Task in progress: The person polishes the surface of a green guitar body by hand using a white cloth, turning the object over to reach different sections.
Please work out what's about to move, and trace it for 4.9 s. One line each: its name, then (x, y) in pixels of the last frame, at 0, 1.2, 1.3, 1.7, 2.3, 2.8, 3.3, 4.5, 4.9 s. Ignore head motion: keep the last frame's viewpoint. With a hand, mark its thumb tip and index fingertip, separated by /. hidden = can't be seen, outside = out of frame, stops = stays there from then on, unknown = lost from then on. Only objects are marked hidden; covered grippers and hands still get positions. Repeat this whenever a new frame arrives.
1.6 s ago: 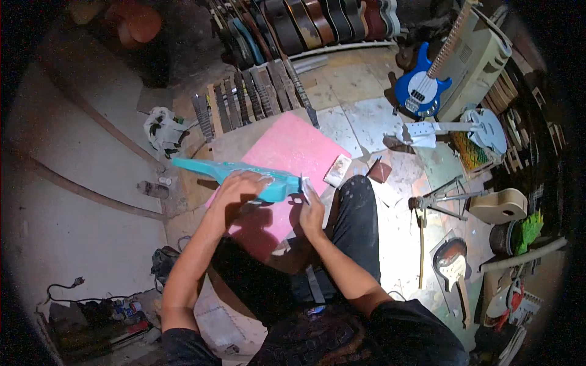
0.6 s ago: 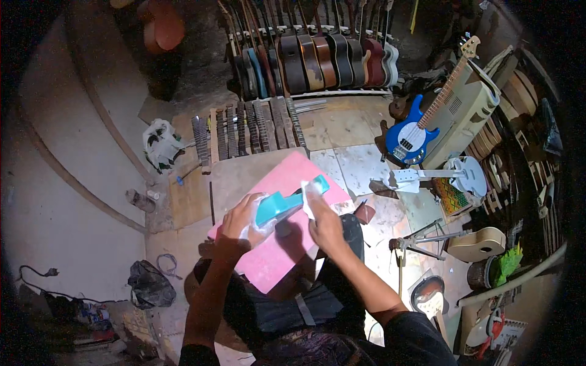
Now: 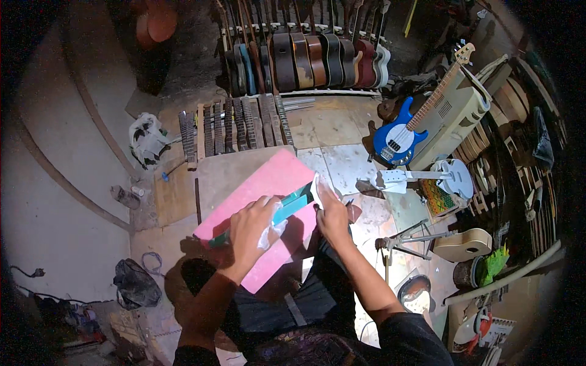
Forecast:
turquoise guitar body: (284, 209) (272, 202) (275, 200) (275, 196) (278, 198) (273, 230) (262, 222) (244, 223) (244, 223)
small white cloth: (317, 190) (280, 224) (290, 214) (286, 208) (299, 196) (333, 196) (327, 202) (277, 258) (281, 257)
left hand: (283, 223)/(277, 207) (273, 212)/(268, 192) (273, 209)/(268, 192) (271, 205)/(264, 191) (273, 210)/(260, 186) (231, 245)/(236, 240) (247, 251)/(255, 237) (267, 258)/(268, 252) (273, 257)/(266, 250)
right hand: (321, 211)/(317, 183) (291, 235)/(278, 213) (300, 225)/(288, 204) (289, 226)/(286, 196) (308, 210)/(302, 190) (328, 201)/(317, 199) (325, 206)/(313, 205) (273, 267)/(274, 261) (281, 257)/(278, 257)

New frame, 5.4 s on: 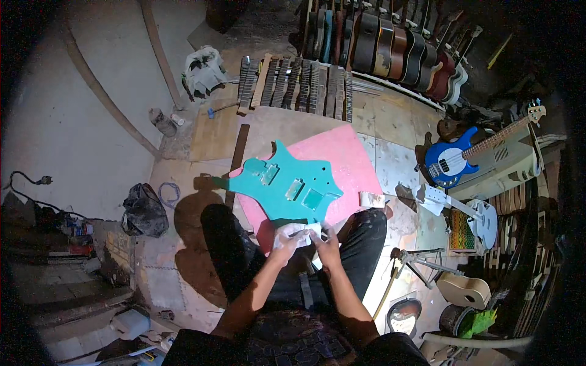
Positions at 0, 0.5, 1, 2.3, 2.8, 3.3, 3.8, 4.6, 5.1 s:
small white cloth: (311, 231) (322, 204) (318, 197) (313, 202) (316, 204) (318, 195) (323, 212) (319, 197) (316, 204)
left hand: (308, 231)/(307, 230) (290, 187)/(271, 165) (296, 187)/(273, 167) (294, 186)/(273, 168) stops
right hand: (314, 230)/(313, 227) (321, 203)/(324, 202) (320, 203)/(324, 200) (314, 204)/(318, 200) (318, 206)/(322, 202) (317, 196)/(324, 195) (325, 210)/(330, 207) (316, 199)/(326, 197) (309, 207)/(319, 203)

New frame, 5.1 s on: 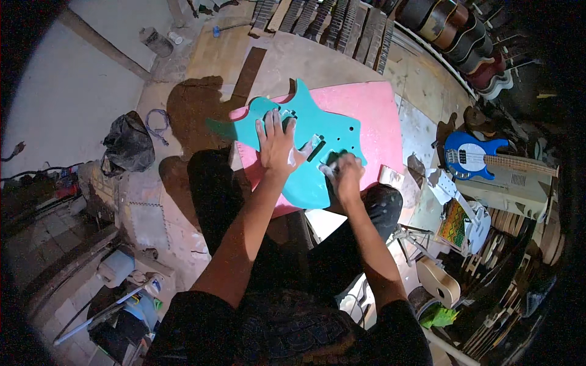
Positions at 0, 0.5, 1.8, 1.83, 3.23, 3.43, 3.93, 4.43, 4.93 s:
small white cloth: (331, 169) (332, 175) (328, 170) (326, 168) (334, 157) (328, 166) (340, 166) (335, 160) (333, 164)
right hand: (321, 171)/(334, 170) (322, 174)/(334, 174) (321, 169)/(335, 168) (321, 169)/(334, 168) (328, 160)/(338, 162) (329, 160)/(340, 162) (346, 170)/(347, 165) (338, 174)/(334, 158) (336, 170)/(332, 157)

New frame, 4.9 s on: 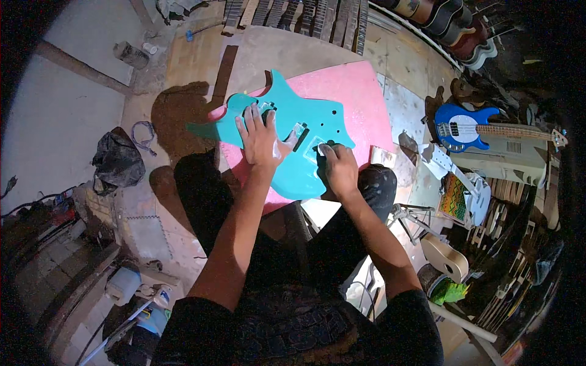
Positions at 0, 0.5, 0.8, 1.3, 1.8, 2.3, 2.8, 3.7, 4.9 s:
small white cloth: (322, 150) (319, 145) (318, 145) (318, 144) (326, 149) (316, 143) (324, 145) (324, 148) (311, 158)

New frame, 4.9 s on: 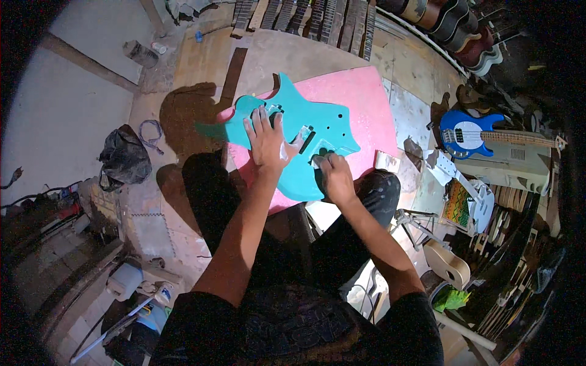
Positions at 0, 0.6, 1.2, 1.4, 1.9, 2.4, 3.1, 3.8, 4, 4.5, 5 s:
small white cloth: (317, 161) (317, 159) (316, 160) (316, 160) (323, 147) (324, 158) (369, 170) (360, 163) (349, 161) (313, 186) (316, 184)
left hand: (300, 131)/(276, 112) (301, 132)/(277, 111) (302, 130)/(277, 111) (302, 132)/(277, 113) (302, 131)/(277, 112) (301, 132)/(276, 111) (315, 185)/(310, 148) (324, 176)/(316, 141) (330, 185)/(329, 159) (313, 185)/(309, 176) (312, 184)/(311, 178)
right hand: (326, 161)/(320, 152) (324, 161)/(316, 152) (324, 162)/(317, 153) (322, 158)/(318, 151) (328, 158)/(322, 148) (333, 165)/(326, 155) (368, 171)/(370, 165) (359, 166)/(363, 159) (351, 164)/(350, 158) (313, 192)/(315, 175) (316, 189)/(315, 177)

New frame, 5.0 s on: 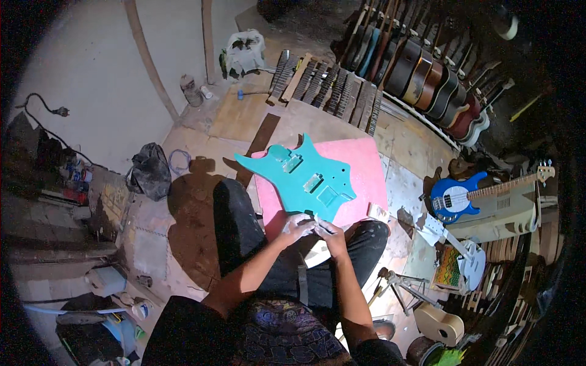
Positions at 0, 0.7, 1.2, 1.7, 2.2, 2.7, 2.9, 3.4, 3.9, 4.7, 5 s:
small white cloth: (316, 225) (316, 223) (315, 220) (321, 223) (314, 224) (314, 228) (316, 230) (321, 229) (316, 232) (319, 230) (334, 229)
left hand: (313, 224)/(312, 220) (309, 220)/(311, 218) (310, 224)/(308, 224) (311, 227)/(313, 225) (311, 221)/(311, 224) (310, 222)/(310, 223) (310, 226)/(310, 225) (317, 229)/(316, 225) (311, 227)/(310, 227) (314, 229)/(310, 226) (321, 239)/(316, 234)
right hand: (316, 229)/(316, 221) (320, 226)/(322, 221) (317, 228)/(320, 223) (318, 227)/(324, 222) (309, 234)/(318, 216) (308, 240)/(318, 214) (309, 238)/(316, 215) (321, 230)/(321, 219) (315, 233)/(322, 219) (329, 227)/(330, 225) (338, 220)/(336, 216)

